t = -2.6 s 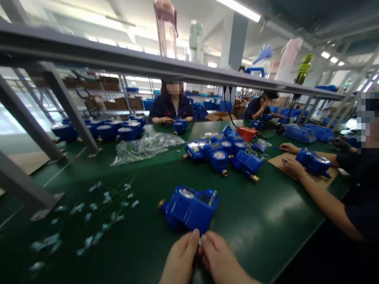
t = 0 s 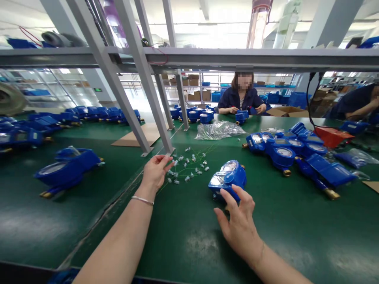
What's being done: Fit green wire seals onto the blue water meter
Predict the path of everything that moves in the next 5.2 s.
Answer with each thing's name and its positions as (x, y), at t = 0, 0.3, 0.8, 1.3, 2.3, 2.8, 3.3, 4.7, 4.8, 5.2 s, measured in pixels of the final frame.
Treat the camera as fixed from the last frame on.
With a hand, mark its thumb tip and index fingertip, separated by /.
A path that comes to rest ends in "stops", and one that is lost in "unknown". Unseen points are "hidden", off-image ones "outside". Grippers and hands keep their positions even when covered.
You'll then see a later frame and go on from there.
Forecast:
blue water meter: (228, 181) (229, 181) (229, 181) (229, 181) (239, 171) (240, 172) stops
green wire seal: (172, 174) (172, 181) (207, 206) (235, 205) (279, 203) (283, 203) (277, 207) (265, 201) (271, 200) (267, 196)
left hand: (166, 154)/(168, 154) (166, 154)/(165, 156) (162, 155)/(165, 157) (180, 160)/(166, 155) (224, 178)/(234, 164) (227, 180)/(230, 163) (237, 195)/(233, 188) (238, 192)/(242, 196) (234, 190)/(237, 194) (235, 190)/(238, 191)
right hand: (223, 209)/(222, 193) (189, 196)/(194, 174) (208, 210)/(208, 206) (293, 234)/(288, 216) (268, 194)/(263, 195) (271, 198)/(269, 201) (278, 208)/(277, 209) (261, 201)/(257, 196) (261, 195)/(258, 192) (257, 191)/(256, 190)

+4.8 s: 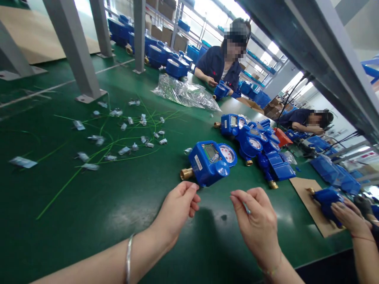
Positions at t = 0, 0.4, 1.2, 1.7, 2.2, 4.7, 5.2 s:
green wire seal: (245, 207) (242, 201) (241, 202) (239, 202) (238, 203) (222, 194) (223, 202)
left hand: (198, 186)/(200, 192) (199, 187)/(201, 186) (199, 188)/(201, 187) (199, 188)/(201, 187) (199, 188)/(201, 188) (208, 203)/(212, 205) (211, 206)/(211, 216)
right hand: (236, 200)/(232, 194) (232, 193)/(229, 192) (230, 194)/(228, 193) (229, 193)/(226, 193) (227, 193)/(226, 192) (224, 194)/(218, 192) (229, 201)/(225, 190)

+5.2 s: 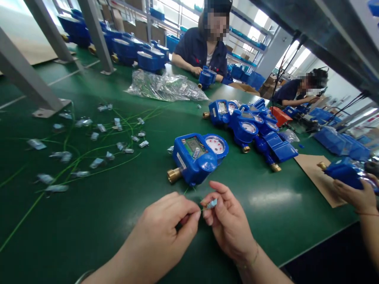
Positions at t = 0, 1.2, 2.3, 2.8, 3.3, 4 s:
green wire seal: (211, 204) (207, 211) (199, 219) (201, 223) stops
left hand: (196, 213)/(198, 223) (198, 217)/(202, 219) (197, 226)/(205, 216) (203, 235)/(200, 220) (201, 235)/(205, 227) (202, 236)/(199, 233)
right hand: (217, 201)/(213, 189) (212, 203)/(206, 202) (208, 224)/(203, 213) (209, 220)/(206, 225) (206, 223)/(206, 234) (208, 234)/(203, 237)

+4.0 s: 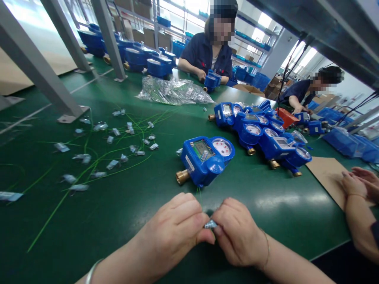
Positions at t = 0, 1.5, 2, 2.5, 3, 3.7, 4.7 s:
green wire seal: (210, 224) (207, 227) (203, 207) (203, 215) (202, 221) (201, 211) (199, 210)
left hand: (212, 235)/(209, 232) (212, 212)/(201, 245) (209, 211)/(208, 231) (205, 203)/(202, 227) (205, 203)/(201, 232) (203, 201)/(200, 227) (199, 201)/(196, 218)
right hand: (217, 233)/(213, 236) (216, 229)/(211, 233) (210, 220)/(208, 233) (207, 226)/(203, 231) (205, 229)/(204, 229) (202, 219)/(202, 230) (203, 199)/(201, 205)

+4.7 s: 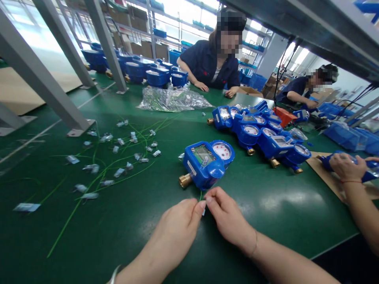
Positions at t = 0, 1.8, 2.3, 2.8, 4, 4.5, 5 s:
blue water meter: (206, 163) (206, 163) (206, 163) (206, 163) (210, 158) (257, 167) (259, 164)
green wire seal: (181, 156) (181, 156) (181, 156) (181, 156) hidden (278, 178) (275, 177)
green wire seal: (203, 210) hidden hidden (194, 195) (197, 188) (233, 186) (234, 177)
right hand: (206, 199)/(205, 205) outside/(341, 178) outside/(347, 163) (196, 201)/(192, 203) (214, 180)/(227, 158) (271, 149)/(249, 149) (273, 150)/(257, 154)

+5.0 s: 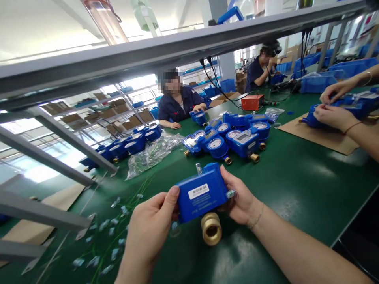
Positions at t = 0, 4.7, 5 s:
blue water meter: (202, 196) (84, 174) hidden
left hand: (180, 189)/(181, 208) (150, 244)/(177, 222) (158, 240)/(178, 218)
right hand: (220, 167)/(206, 181) (190, 195)/(189, 188) (191, 192)/(190, 189)

